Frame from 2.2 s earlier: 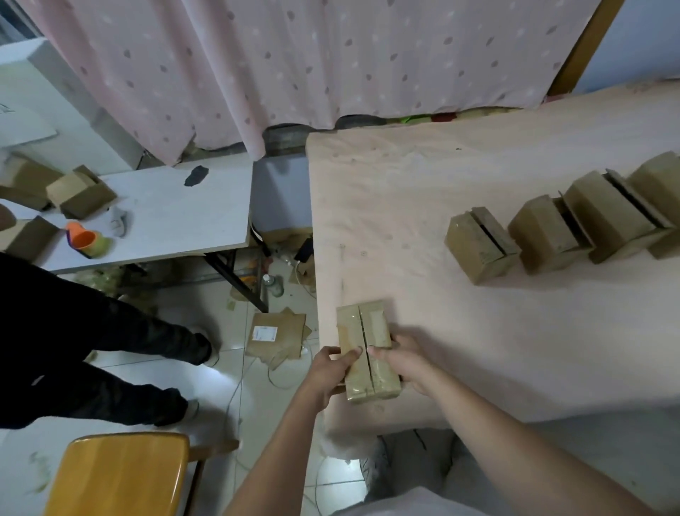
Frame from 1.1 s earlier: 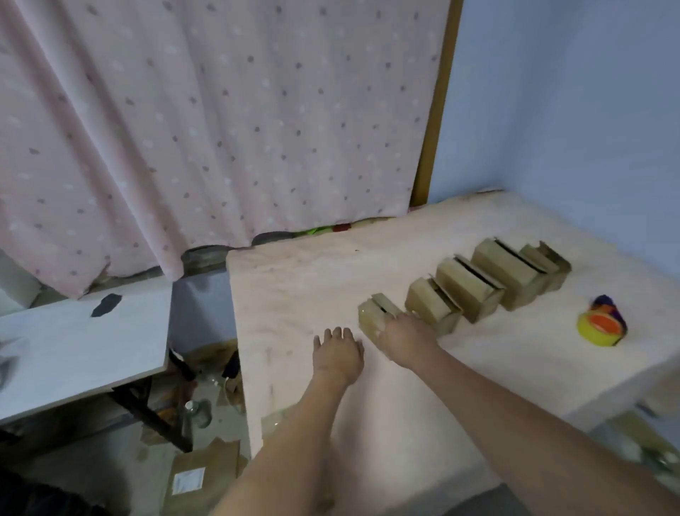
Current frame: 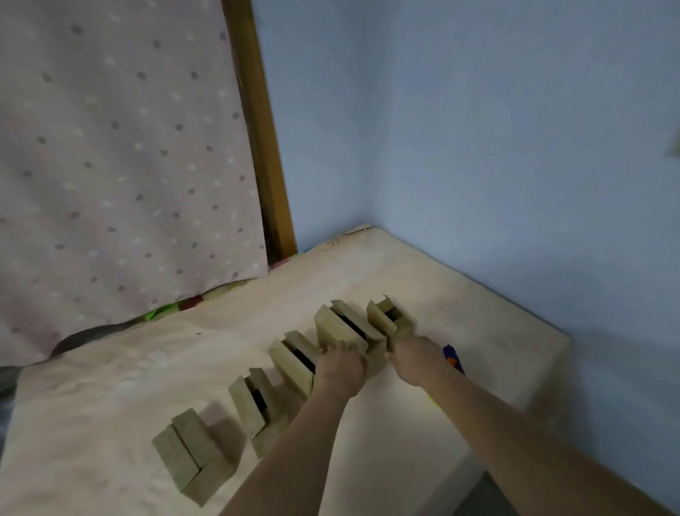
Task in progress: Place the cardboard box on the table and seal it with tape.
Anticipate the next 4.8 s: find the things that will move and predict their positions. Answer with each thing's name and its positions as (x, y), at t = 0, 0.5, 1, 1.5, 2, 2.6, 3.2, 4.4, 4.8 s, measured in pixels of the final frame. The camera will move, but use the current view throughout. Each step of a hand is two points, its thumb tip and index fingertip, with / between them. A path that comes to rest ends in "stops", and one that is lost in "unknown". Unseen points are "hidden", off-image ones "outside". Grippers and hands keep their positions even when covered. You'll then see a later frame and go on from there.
small cardboard box with printed text: (390, 321) (390, 321) (390, 321) (394, 315) (408, 305) (495, 308) (497, 332) stops
blue and orange tape dispenser: (452, 362) (452, 362) (452, 362) (452, 362) (452, 362) (452, 362) (452, 362) (450, 363) (467, 316)
left hand: (358, 355)/(349, 356) (388, 324)/(378, 330) (392, 314)/(379, 307) (385, 318)/(378, 320) (403, 308)/(394, 311) (489, 316)/(478, 307) (486, 330)/(466, 337) (461, 369)/(465, 369) (462, 309)/(464, 312)
right hand: (388, 350)/(399, 355) (410, 316)/(415, 320) (415, 304)/(414, 307) (398, 315)/(402, 320) (412, 302)/(409, 303) (496, 313)/(496, 305) (501, 330)/(504, 332) (495, 343)/(480, 318) (500, 335)/(482, 321)

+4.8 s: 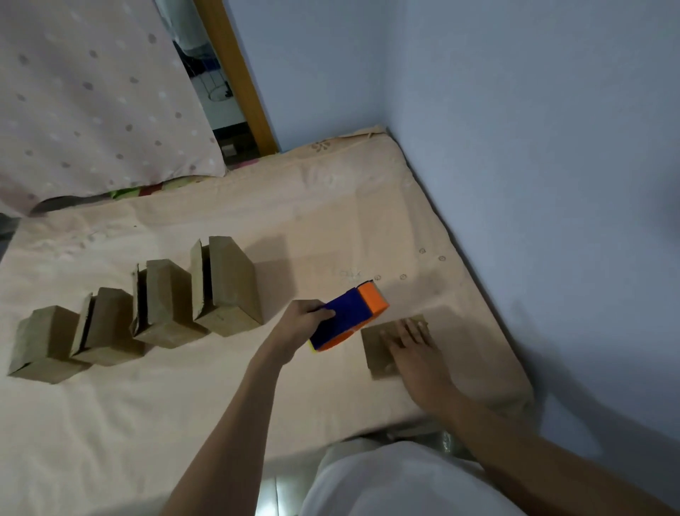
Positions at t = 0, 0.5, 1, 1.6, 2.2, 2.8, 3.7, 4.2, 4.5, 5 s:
small cardboard box with printed text: (391, 346) (392, 358) (401, 361) (401, 361) (401, 361) (401, 361) (401, 361) (399, 360) (401, 361) (402, 353)
blue and orange tape dispenser: (346, 317) (373, 329) (377, 334) (384, 338) (378, 338) (376, 339) (377, 340) (375, 340) (378, 341) (353, 342)
left hand: (332, 309)/(336, 313) (355, 317)/(361, 324) (372, 314)/(367, 322) (386, 323)/(370, 330) (380, 318)/(367, 329) (381, 319)/(366, 329) (382, 318)/(369, 328) (381, 322)/(368, 331) (385, 325)/(370, 330) (360, 326)/(342, 335)
right hand: (396, 354)/(387, 325) (399, 357)/(400, 320) (416, 320)/(411, 323) (423, 328)/(424, 328) (431, 323)/(434, 328) (436, 328)/(440, 329) (429, 336)/(440, 338) (418, 333)/(428, 342) (423, 340)/(432, 351) (421, 339)/(432, 348)

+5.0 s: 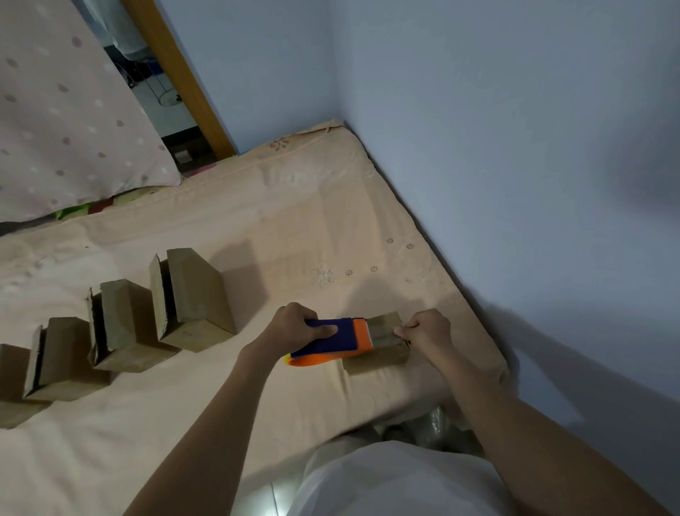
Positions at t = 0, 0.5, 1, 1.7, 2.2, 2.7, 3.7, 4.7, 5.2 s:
blue and orange tape dispenser: (328, 340) (320, 342) (319, 346) (297, 353) (300, 356) (297, 357) (294, 357) (288, 368) (288, 368)
left hand: (333, 324)/(316, 336) (327, 326)/(312, 333) (325, 330)/(309, 339) (302, 339)/(286, 351) (308, 340)/(288, 350) (303, 347)/(278, 362) (304, 343)/(284, 344) (321, 347)/(319, 358) (341, 347)/(339, 349)
right hand: (395, 329)/(406, 337) (376, 332)/(379, 314) (374, 389)/(375, 350) (369, 381)/(372, 349) (362, 366)/(365, 333) (362, 367)/(354, 347) (366, 407)/(355, 362) (362, 357)/(350, 326) (350, 354)/(347, 321)

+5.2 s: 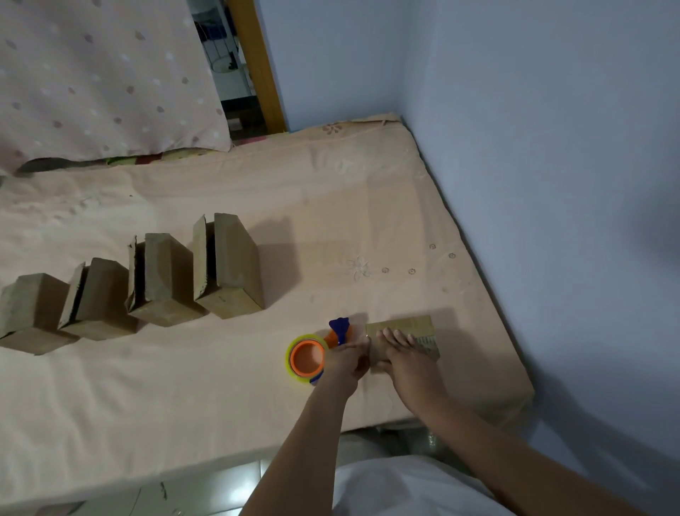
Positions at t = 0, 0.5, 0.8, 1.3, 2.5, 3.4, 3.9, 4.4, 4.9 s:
small cardboard box with printed text: (403, 342) (402, 339) (402, 342) (399, 344) (405, 346) (393, 320) (394, 324) (396, 324) (401, 325)
blue and orange tape dispenser: (316, 352) (316, 352) (316, 352) (316, 352) (316, 352) (316, 352) (316, 352) (319, 346) (333, 346)
left hand: (372, 343)/(369, 345) (368, 345)/(366, 346) (373, 344)/(375, 349) (364, 331)/(370, 336) (399, 353)/(389, 353) (390, 325)/(370, 318) (360, 328)/(354, 330) (327, 358)/(319, 356) (322, 321)/(316, 347)
right hand: (379, 352)/(381, 319) (388, 348)/(380, 317) (386, 354)/(381, 320) (437, 315)/(435, 304) (403, 329)/(407, 312) (398, 322)/(402, 319) (399, 323)/(404, 326) (401, 323)/(403, 325) (399, 302)/(396, 296)

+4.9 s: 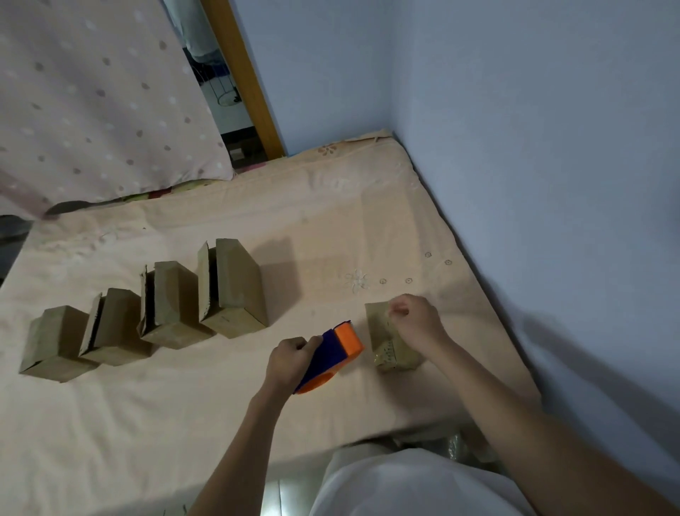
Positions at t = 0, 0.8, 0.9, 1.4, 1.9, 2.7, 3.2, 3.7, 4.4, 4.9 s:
blue and orange tape dispenser: (327, 357) (346, 374) (346, 374) (344, 367) (348, 365) (352, 365) (353, 364) (354, 365) (351, 361) (324, 362)
left hand: (318, 335)/(313, 360) (350, 354)/(325, 374) (351, 353)/(329, 374) (353, 344)/(335, 360) (355, 344)/(329, 365) (362, 347)/(332, 365) (364, 349)/(334, 363) (366, 351)/(334, 363) (361, 347)/(332, 361) (335, 346)/(309, 363)
right hand: (390, 311)/(388, 306) (389, 355)/(388, 355) (392, 354)/(391, 354) (417, 355)/(419, 354) (419, 347)/(424, 355) (423, 354)/(426, 362) (420, 355)/(423, 368) (432, 346)/(430, 351) (394, 351)/(413, 351) (394, 352)/(414, 350)

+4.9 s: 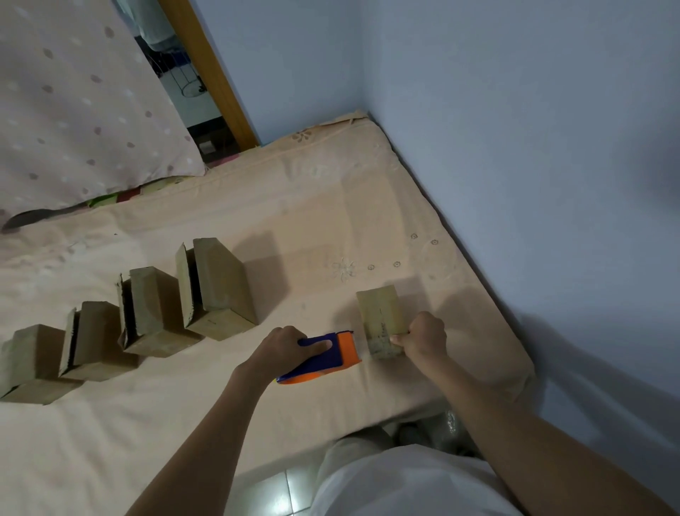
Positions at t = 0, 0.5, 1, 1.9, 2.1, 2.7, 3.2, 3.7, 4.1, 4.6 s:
small cardboard box with printed text: (381, 321) (382, 321) (382, 321) (382, 322) (382, 322) (382, 321) (382, 330) (382, 353) stops
blue and orange tape dispenser: (319, 357) (332, 353) (303, 335) (306, 366) stops
left hand: (329, 339)/(303, 358) (348, 334)/(316, 335) (311, 324)/(294, 338) (368, 348)/(368, 351) (370, 351)/(367, 353) (375, 347)/(371, 342) (352, 319)/(359, 306) (351, 336)/(361, 329) (353, 336)/(358, 327) (344, 335)/(358, 331)
right hand: (388, 338)/(408, 335) (387, 338)/(408, 332) (390, 339)/(409, 332) (390, 337)/(408, 334) (390, 337)/(410, 336) (390, 337)/(409, 333) (403, 315)/(394, 316) (412, 329)/(396, 321) (393, 326)/(392, 319) (395, 324)/(390, 319)

